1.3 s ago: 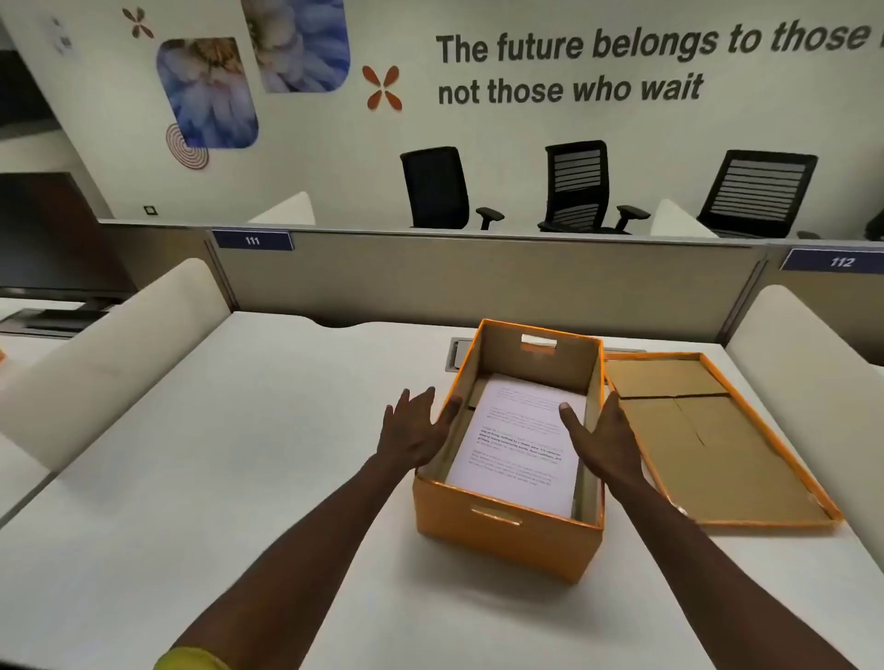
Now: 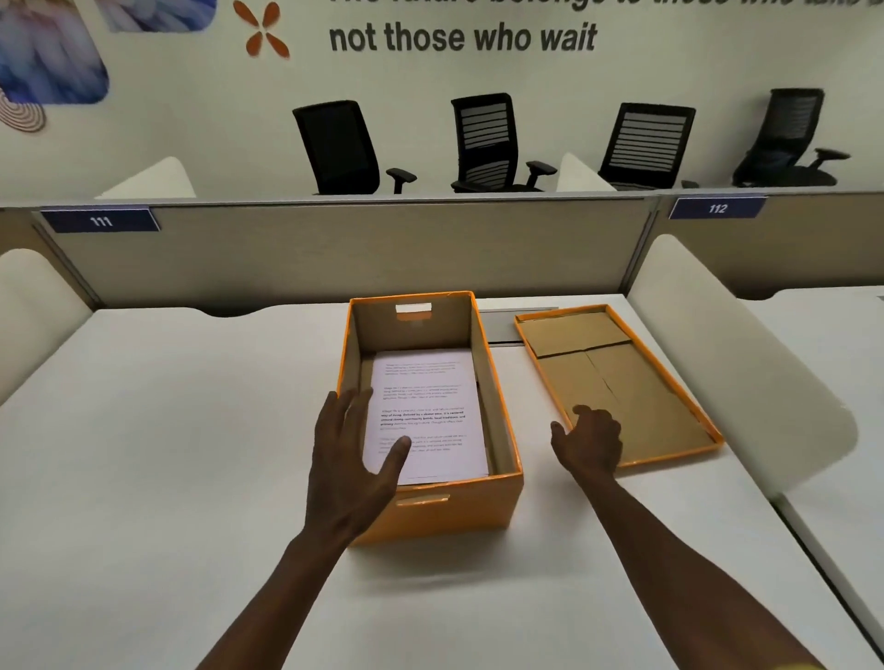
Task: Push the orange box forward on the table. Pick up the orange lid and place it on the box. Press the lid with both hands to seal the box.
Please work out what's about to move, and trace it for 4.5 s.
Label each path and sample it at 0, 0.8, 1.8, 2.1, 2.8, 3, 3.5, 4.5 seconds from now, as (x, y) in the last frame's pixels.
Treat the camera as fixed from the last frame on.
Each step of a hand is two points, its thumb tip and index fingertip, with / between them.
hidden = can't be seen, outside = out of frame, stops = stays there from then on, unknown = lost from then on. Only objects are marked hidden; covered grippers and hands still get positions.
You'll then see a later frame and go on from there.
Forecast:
orange box lid: (612, 380) (611, 350) (541, 216) (462, 314) (420, 383) stops
left hand: (410, 440)/(370, 391) (531, 410)/(519, 378) (468, 338)/(413, 289) (399, 397)/(342, 342) (368, 439)/(339, 402) (373, 433)/(338, 400) (379, 397)/(333, 368) (383, 371)/(348, 343)
right hand: (558, 425)/(579, 419) (662, 351)/(659, 355) (663, 345)/(697, 283) (557, 392)/(579, 348) (495, 441)/(513, 411) (493, 439)/(513, 410) (457, 414)/(489, 367) (446, 383)/(477, 346)

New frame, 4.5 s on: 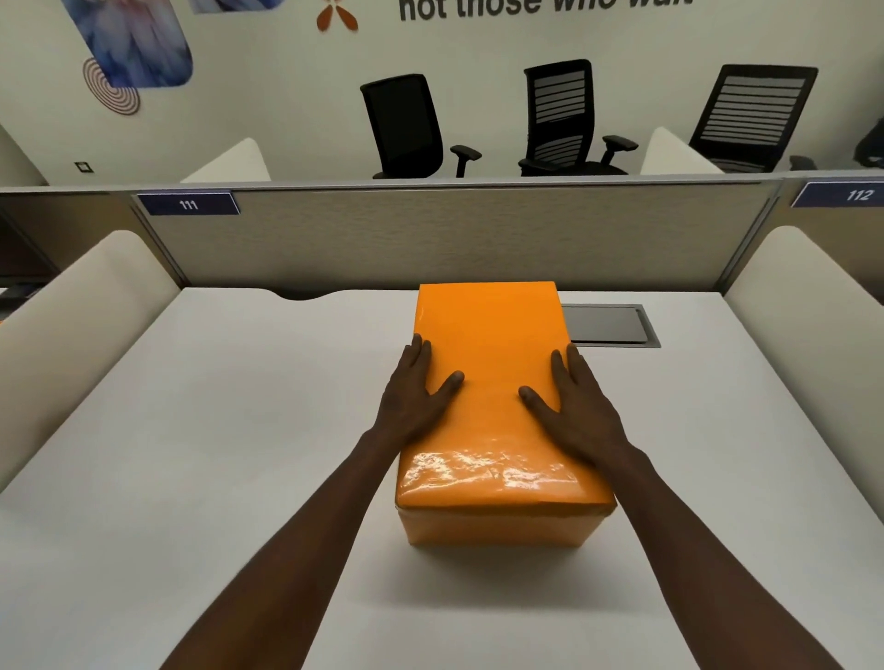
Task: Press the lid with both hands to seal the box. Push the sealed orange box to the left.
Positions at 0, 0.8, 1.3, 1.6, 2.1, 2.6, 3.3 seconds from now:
orange cardboard box with papers: (497, 528) (494, 529) (347, 492) (210, 461) (121, 436) (116, 440) (110, 441)
orange box lid: (497, 390) (488, 388) (328, 355) (185, 334) (111, 320) (106, 330) (98, 329)
left hand: (458, 374)/(422, 340) (435, 461)/(412, 421) (226, 421)/(218, 389) (105, 399)/(111, 372) (31, 370)/(33, 351) (33, 382)/(38, 364) (48, 375)/(46, 351)
right hand: (526, 392)/(559, 351) (554, 486)/(580, 434) (354, 433)/(390, 390) (217, 409)/(277, 381) (109, 390)/(184, 369) (101, 399)/(166, 374) (95, 423)/(145, 355)

